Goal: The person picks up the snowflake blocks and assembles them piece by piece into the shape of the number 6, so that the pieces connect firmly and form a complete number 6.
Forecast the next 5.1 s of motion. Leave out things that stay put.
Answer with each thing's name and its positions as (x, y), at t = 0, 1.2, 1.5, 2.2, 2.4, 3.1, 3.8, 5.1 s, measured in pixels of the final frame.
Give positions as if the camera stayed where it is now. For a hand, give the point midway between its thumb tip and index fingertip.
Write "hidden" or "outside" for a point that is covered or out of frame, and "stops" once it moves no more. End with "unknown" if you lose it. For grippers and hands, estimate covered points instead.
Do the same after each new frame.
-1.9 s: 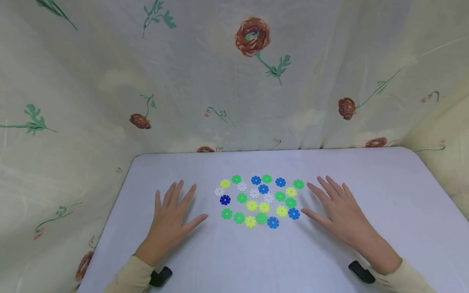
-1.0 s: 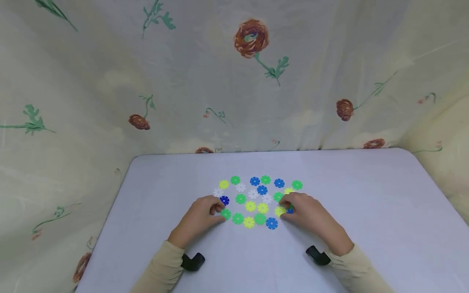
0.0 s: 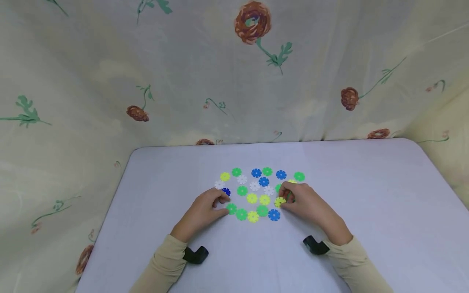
green snowflake block: (232, 208) (231, 192) (242, 191) (243, 192) (244, 192) (245, 193) (245, 193) (236, 181)
yellow snowflake block: (280, 202) (269, 192) (261, 189) (256, 192) (255, 193) (253, 193) (251, 194) (246, 179)
left hand: (235, 204) (237, 186) (246, 186) (247, 186) (247, 187) (247, 188) (248, 190) (239, 181)
right hand: (282, 199) (275, 190) (267, 187) (261, 192) (262, 193) (259, 195) (257, 196) (275, 212)

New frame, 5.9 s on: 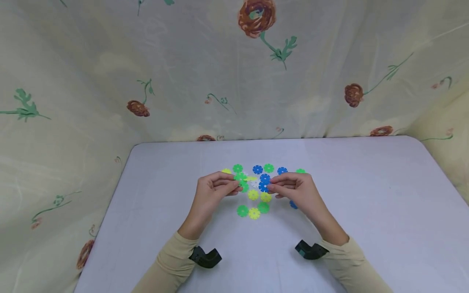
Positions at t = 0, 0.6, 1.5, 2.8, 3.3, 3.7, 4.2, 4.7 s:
green snowflake block: (240, 180) (244, 183) (245, 187) (246, 174) (240, 169) stops
yellow snowflake block: (251, 179) (254, 183) (254, 188) (250, 183) (243, 177) stops
blue snowflake block: (264, 186) (266, 182) (263, 188) (254, 191) (247, 186) stops
green snowflake block: (264, 208) (264, 208) (264, 208) (264, 208) (264, 208) (264, 208) (267, 207) (259, 191)
left hand: (243, 180) (246, 181) (247, 187) (254, 189) (248, 184) stops
right hand: (272, 183) (273, 179) (270, 184) (262, 189) (262, 200) (265, 205) (267, 205) (265, 188)

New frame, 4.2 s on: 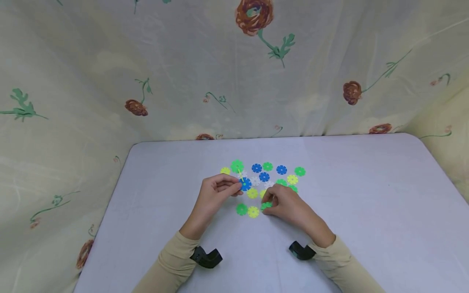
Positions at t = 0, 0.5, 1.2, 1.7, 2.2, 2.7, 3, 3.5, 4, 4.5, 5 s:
yellow snowflake block: (241, 175) (240, 174) (240, 174) (240, 174) (240, 175) (241, 178) (242, 179) (244, 173) (241, 172) (241, 171) (235, 168)
green snowflake block: (266, 206) (258, 190) (256, 188) (256, 190) (255, 190) (254, 190) (253, 191) (253, 188) (251, 186) (250, 186) (245, 183)
right hand: (266, 204) (264, 186) (261, 191) (261, 191) (261, 192) (260, 193) (259, 194) (261, 191) (272, 184) (271, 183) (266, 182)

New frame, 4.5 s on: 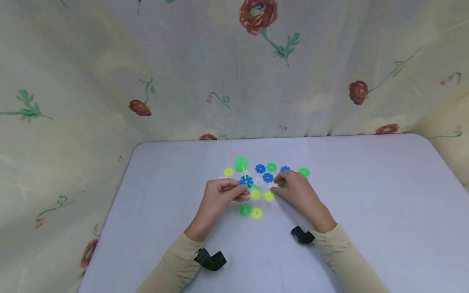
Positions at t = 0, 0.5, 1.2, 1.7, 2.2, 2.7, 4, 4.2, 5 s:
green snowflake block: (242, 164) (235, 159) (234, 158) (233, 159) (233, 161) (233, 162) (247, 158) (251, 155) (243, 152)
yellow snowflake block: (244, 172) (238, 168) (237, 167) (236, 168) (236, 170) (236, 170) (245, 167) (248, 163) (239, 159)
blue snowflake block: (246, 181) (242, 178) (240, 177) (240, 177) (240, 179) (240, 179) (243, 176) (244, 172) (236, 168)
green snowflake block: (254, 187) (249, 184) (248, 184) (247, 184) (248, 185) (247, 186) (245, 186) (246, 182) (239, 178)
white snowflake block: (272, 186) (263, 187) (260, 187) (258, 186) (257, 187) (256, 189) (250, 193) (250, 191) (245, 185)
right hand: (275, 184) (269, 182) (266, 183) (265, 183) (264, 184) (263, 186) (259, 190) (259, 188) (269, 195)

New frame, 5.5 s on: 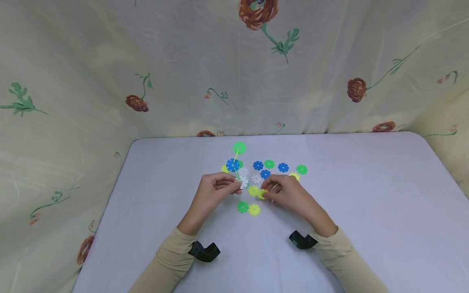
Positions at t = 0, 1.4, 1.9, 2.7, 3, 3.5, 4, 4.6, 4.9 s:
green snowflake block: (240, 147) (237, 150) (236, 152) (232, 146) (232, 147) (227, 144) (225, 144) (228, 146) (229, 148)
yellow snowflake block: (236, 155) (234, 159) (233, 160) (230, 155) (230, 155) (224, 153) (224, 153) (226, 155) (228, 156)
blue snowflake block: (232, 164) (231, 168) (231, 169) (227, 165) (227, 165) (222, 162) (223, 162) (225, 165) (227, 166)
green snowflake block: (237, 175) (237, 178) (237, 178) (232, 174) (233, 174) (228, 170) (229, 170) (231, 173) (232, 175)
yellow snowflake block: (262, 194) (250, 188) (249, 189) (246, 183) (248, 183) (244, 179) (245, 178) (246, 182) (246, 183)
yellow snowflake block: (254, 209) (254, 209) (254, 209) (254, 209) (254, 209) (253, 194) (257, 181) (256, 184) (256, 185)
right hand: (265, 190) (257, 190) (255, 190) (260, 204) (260, 204) (258, 194) (264, 178) (262, 183) (263, 184)

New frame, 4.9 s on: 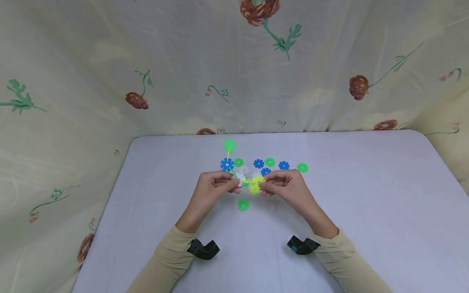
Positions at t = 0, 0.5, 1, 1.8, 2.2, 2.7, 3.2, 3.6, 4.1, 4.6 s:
green snowflake block: (230, 146) (233, 146) (241, 146) (259, 141) (251, 136) (246, 133) stops
yellow snowflake block: (229, 155) (231, 155) (236, 155) (251, 145) (243, 141) (238, 138) stops
blue snowflake block: (227, 164) (228, 164) (231, 164) (242, 151) (235, 147) stops
green snowflake block: (233, 173) (234, 174) (235, 173) (240, 161) (234, 156) stops
white snowflake block: (240, 179) (240, 181) (239, 180) (238, 171) (233, 166) stops
yellow snowflake block: (247, 181) (248, 183) (246, 186) (243, 179) (239, 175) stops
yellow snowflake block: (257, 183) (256, 185) (255, 190) (248, 186) (244, 182) stops
blue snowflake block: (299, 197) (299, 197) (299, 197) (299, 197) (299, 197) (295, 197) (279, 181) (264, 177) (256, 182) (255, 182)
right hand: (263, 182) (262, 184) (263, 185) (258, 184) (283, 186) (296, 194) (283, 182) (270, 178) (262, 182) (261, 183)

